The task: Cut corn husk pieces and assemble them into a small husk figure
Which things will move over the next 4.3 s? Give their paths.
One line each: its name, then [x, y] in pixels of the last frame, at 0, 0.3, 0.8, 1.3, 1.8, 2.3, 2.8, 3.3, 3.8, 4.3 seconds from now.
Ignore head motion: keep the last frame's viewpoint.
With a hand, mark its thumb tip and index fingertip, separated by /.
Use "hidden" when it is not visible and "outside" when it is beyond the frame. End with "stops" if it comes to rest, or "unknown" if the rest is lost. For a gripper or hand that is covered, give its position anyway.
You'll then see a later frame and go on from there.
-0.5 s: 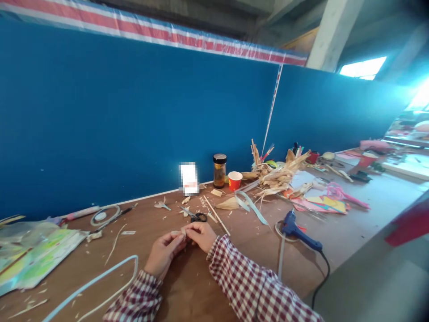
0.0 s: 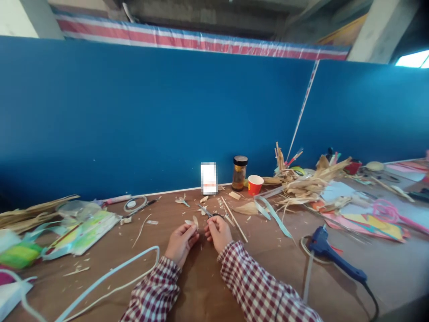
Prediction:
right hand: [210, 220]/[209, 222] [207, 225]/[206, 224] [201, 232]/[202, 230] [200, 234]/[199, 229] [200, 236]/[199, 230] [200, 235]/[199, 230] [200, 236]/[199, 232] [200, 235]/[199, 232] [200, 235]/[200, 236] [202, 234]/[201, 232]

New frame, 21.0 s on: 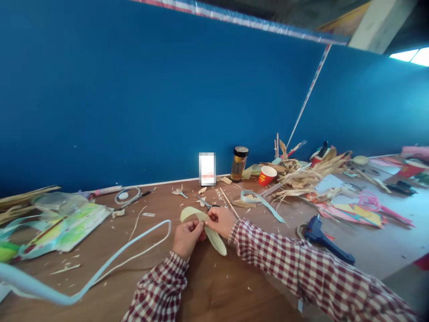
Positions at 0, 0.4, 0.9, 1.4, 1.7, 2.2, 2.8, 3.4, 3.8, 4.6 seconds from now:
curved pale husk offcut: hidden hidden hidden hidden hidden hidden hidden hidden [313, 140] [268, 151]
right hand: [206, 222]/[207, 221] [207, 222]/[207, 221] [208, 221]/[208, 222] [208, 217]/[208, 219] [208, 218]/[208, 218] [209, 221]/[212, 224] [209, 221]/[212, 224] [208, 224]/[210, 227] [305, 151]/[304, 152] [266, 148]/[266, 151]

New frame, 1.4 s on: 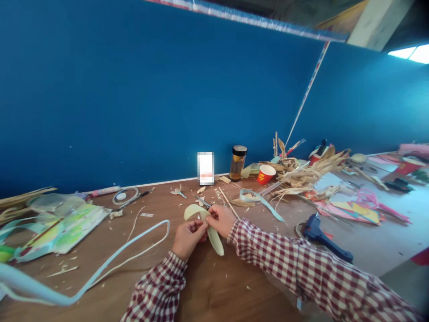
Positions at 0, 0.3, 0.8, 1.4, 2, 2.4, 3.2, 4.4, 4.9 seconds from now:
curved pale husk offcut: hidden hidden hidden hidden hidden [312, 138] [267, 150] hidden hidden
left hand: [210, 225]/[208, 225] [208, 224]/[206, 226] [207, 222]/[205, 224] [208, 222]/[207, 224] [205, 222]/[204, 226] [201, 219]/[199, 222] [204, 222]/[201, 221] stops
right hand: [207, 217]/[207, 219] [207, 218]/[207, 218] [208, 221]/[211, 224] [208, 221]/[211, 224] [206, 224]/[209, 227] [303, 149]/[302, 151] [265, 147]/[265, 150] [322, 260]/[312, 259] [325, 249]/[324, 254]

